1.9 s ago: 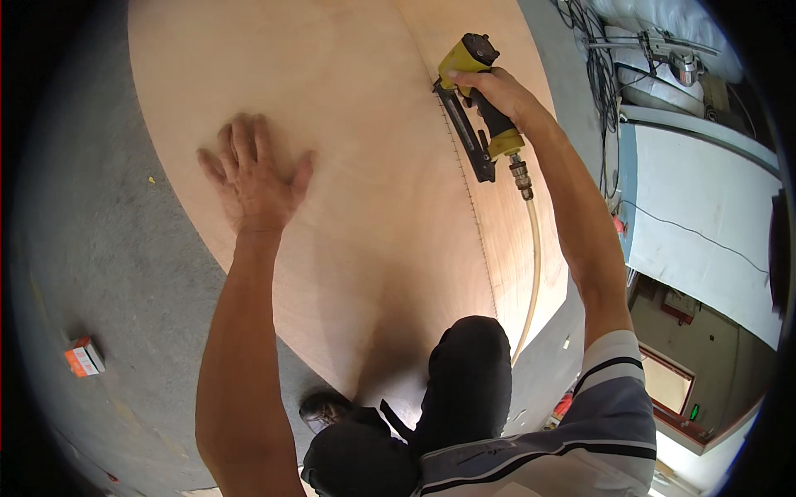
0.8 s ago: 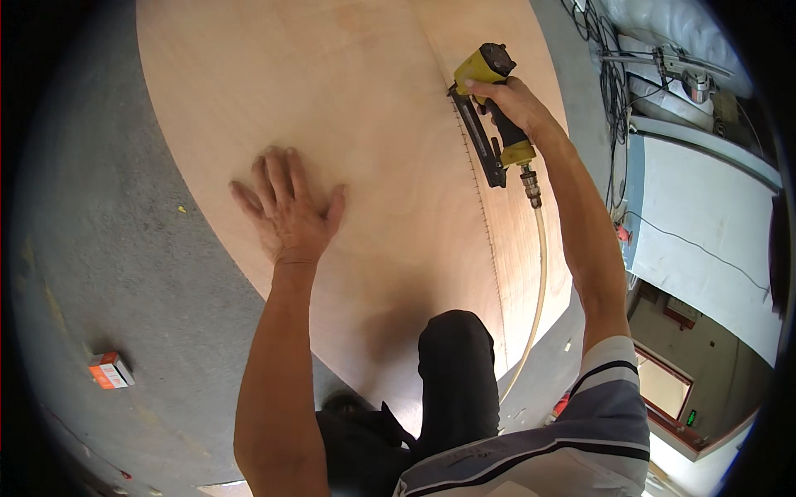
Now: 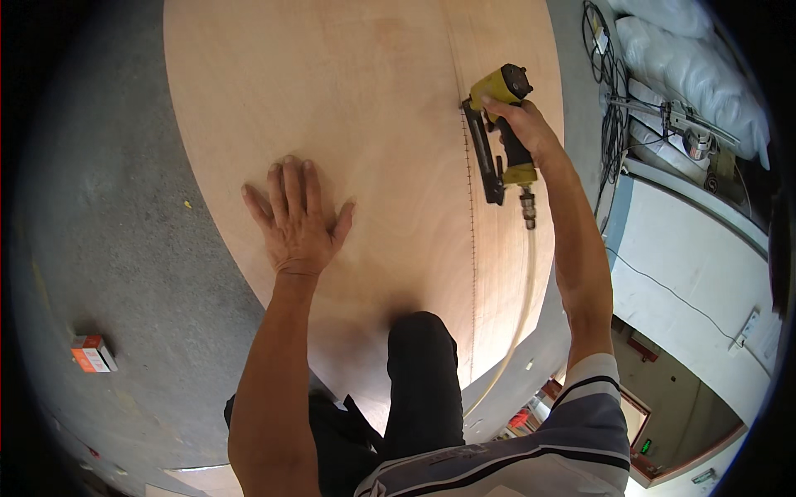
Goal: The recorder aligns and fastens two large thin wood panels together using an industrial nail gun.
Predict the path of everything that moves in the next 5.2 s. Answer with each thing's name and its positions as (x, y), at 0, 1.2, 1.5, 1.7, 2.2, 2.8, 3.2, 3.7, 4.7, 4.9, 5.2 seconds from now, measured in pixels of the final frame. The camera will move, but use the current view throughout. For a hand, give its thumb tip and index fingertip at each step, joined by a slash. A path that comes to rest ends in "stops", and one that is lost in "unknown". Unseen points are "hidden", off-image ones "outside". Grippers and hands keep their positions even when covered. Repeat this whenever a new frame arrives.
yellow and black pneumatic nail gun: (501, 130) (494, 98) (491, 83) (489, 78) (486, 62) (484, 40) (484, 34) (478, 20) outside outside outside
right hand: (480, 102)/(487, 117) (472, 64)/(480, 82) (470, 50)/(480, 70) (467, 43)/(475, 63) (462, 26)/(471, 47) (455, 6)/(467, 27) (457, 2)/(466, 23) outside/(462, 10) outside outside outside

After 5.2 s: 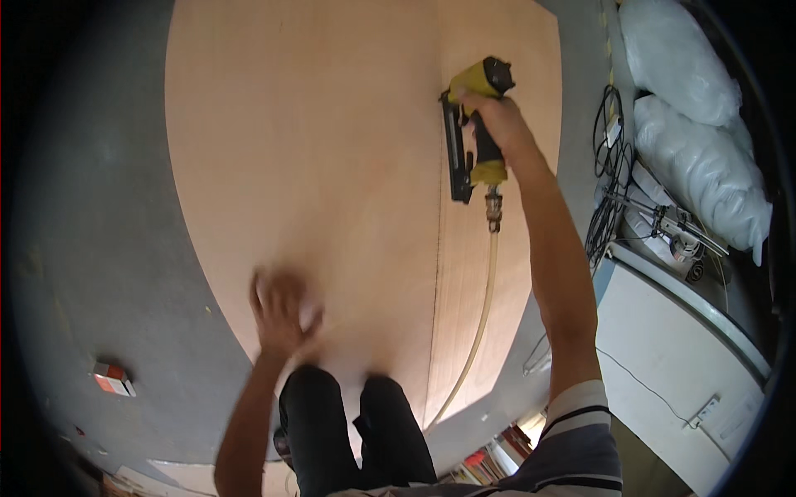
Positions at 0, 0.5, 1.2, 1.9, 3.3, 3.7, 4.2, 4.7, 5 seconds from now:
yellow and black pneumatic nail gun: (478, 127) (478, 123) (477, 108) (475, 85) (474, 57) (469, 50) (470, 39) (468, 19) (469, 14)
left hand: (315, 306)/(291, 277) (302, 73)/(260, 36) (303, 82)/(261, 43) (299, 87)/(257, 48) (300, 105)/(253, 65) stops
right hand: (458, 93)/(461, 106) (457, 87)/(464, 102) (457, 73)/(462, 89) (454, 48)/(458, 66) (452, 24)/(458, 41) (445, 16)/(456, 37) (446, 3)/(457, 26) outside/(454, 5) outside/(453, 3)

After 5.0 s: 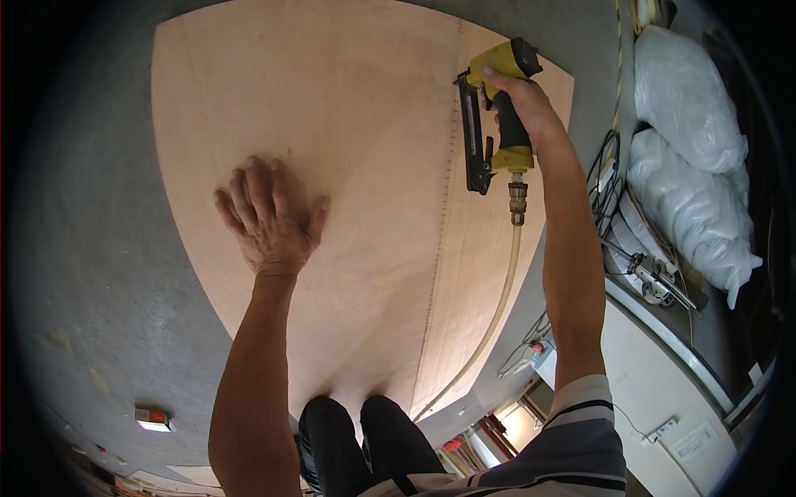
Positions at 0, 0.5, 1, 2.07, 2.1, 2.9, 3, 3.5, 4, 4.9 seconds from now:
yellow and black pneumatic nail gun: (500, 113) (500, 99) (501, 90) (427, 479) (426, 480) (424, 484) (431, 494) outside outside (458, 496)
orange and white staple box: (153, 419) (153, 419) (153, 419) (153, 419) (153, 419) (153, 419) (153, 419) (153, 419) (153, 419) (119, 313)
left hand: (323, 200)/(275, 160) (324, 199)/(275, 160) (324, 199)/(276, 159) (376, 421)/(382, 404) (383, 450)/(395, 428) (404, 485)/(404, 474) (407, 493)/(412, 483) outside (195, 354)/(182, 344) (140, 285)/(137, 277)
right hand: (484, 73)/(486, 90) (488, 54)/(488, 72) (490, 45)/(487, 61) (427, 476)/(431, 467) (427, 480)/(432, 470) (421, 492)/(422, 480) outside/(444, 481) outside/(457, 493) outside outside/(484, 489)

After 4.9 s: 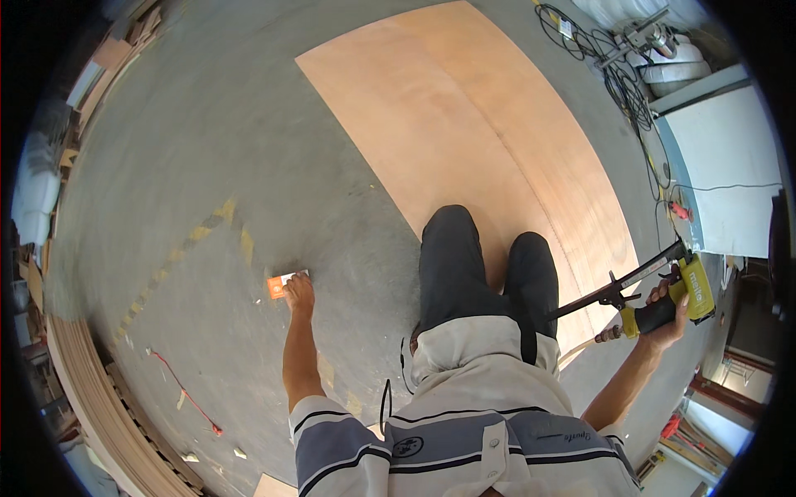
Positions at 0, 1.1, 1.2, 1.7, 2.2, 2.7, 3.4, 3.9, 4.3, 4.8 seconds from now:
yellow and black pneumatic nail gun: (659, 296) (659, 303) (658, 302) (659, 309) (659, 311) (658, 314) (657, 304) (656, 297) (654, 286) (668, 284)
orange and white staple box: (285, 285) (286, 280) (282, 282) (280, 281) (269, 283) (266, 273) (290, 273) (291, 273) (294, 282) (290, 285)
left hand: (303, 280)/(300, 277) (309, 281)/(308, 285) (305, 279)/(303, 282) (301, 279)/(300, 281) (288, 278)/(287, 278) (283, 262)/(280, 261) (316, 265)/(314, 267) (320, 267)/(317, 266) (312, 276)/(291, 269) (310, 294)/(277, 289)
right hand: (687, 295)/(678, 267) (682, 299)/(672, 275) (682, 299)/(674, 275) (679, 309)/(673, 286) (680, 308)/(674, 287) (676, 314)/(669, 302) (681, 305)/(679, 284) (677, 297)/(671, 284) (675, 278)/(665, 274) (696, 275)/(684, 260)

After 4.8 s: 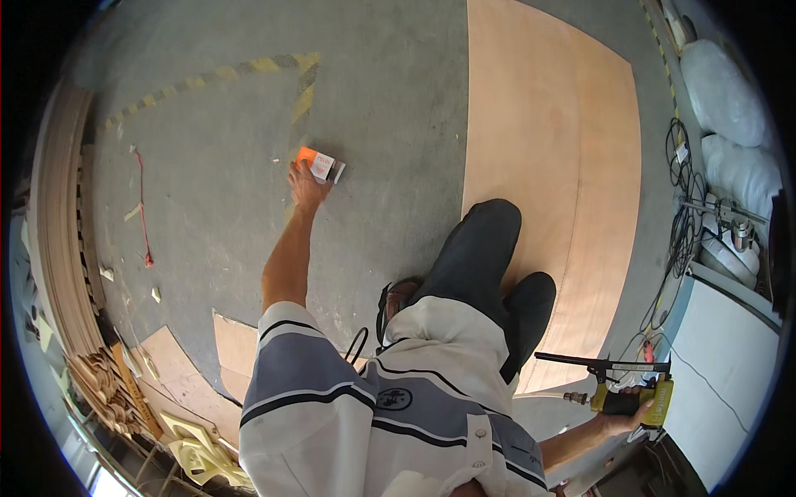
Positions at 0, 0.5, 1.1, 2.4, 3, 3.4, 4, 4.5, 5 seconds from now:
orange and white staple box: (320, 164) (329, 172) (323, 169) (338, 171) stops
left hand: (330, 183)/(303, 159) (336, 189)/(311, 160) (352, 178)/(349, 175) (319, 152)/(319, 147) (313, 159)/(311, 154) (316, 165)/(309, 164) (310, 171)/(306, 169) (316, 188)/(312, 181) (319, 172)/(312, 171)

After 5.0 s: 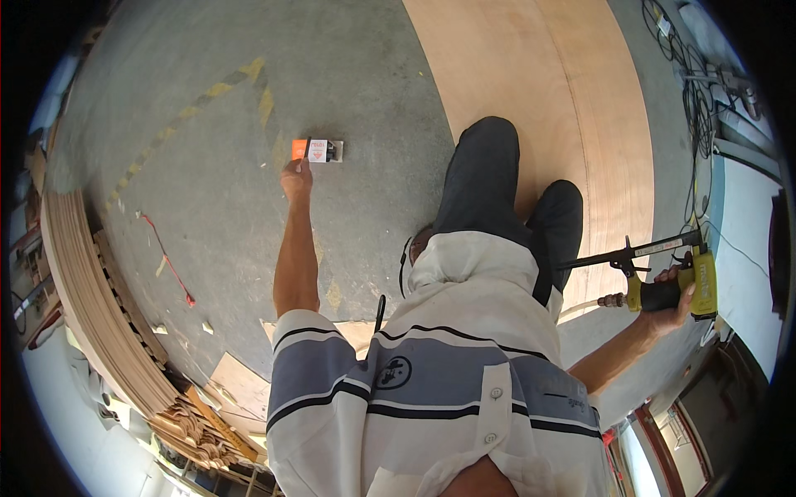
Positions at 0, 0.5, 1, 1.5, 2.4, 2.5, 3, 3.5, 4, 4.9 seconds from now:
yellow and black pneumatic nail gun: (665, 280) (667, 285) (672, 289) (666, 290) (666, 279) (667, 282) (658, 272) (653, 257) (656, 260) (686, 230)
strip of metal staples: (306, 150) (310, 171) (319, 171) (316, 176) (366, 148) (442, 147) (664, 259) (672, 284) (665, 252) hidden
left hand: (307, 159)/(302, 161) (307, 172)/(295, 165) (310, 180)/(307, 173) (309, 186)/(306, 180) (360, 160)/(359, 155) (428, 153)/(430, 146) (649, 254)/(656, 245) (656, 284)/(665, 282) (610, 299)/(646, 260) (665, 219)/(667, 159)
right hand: (691, 287)/(687, 258) (694, 293)/(692, 263) (698, 298)/(697, 267) (683, 295)/(682, 276) (691, 313)/(685, 256) (692, 318)/(688, 263) (676, 297)/(676, 256) (669, 278)/(671, 248) (668, 278)/(672, 256) (691, 234)/(686, 206)

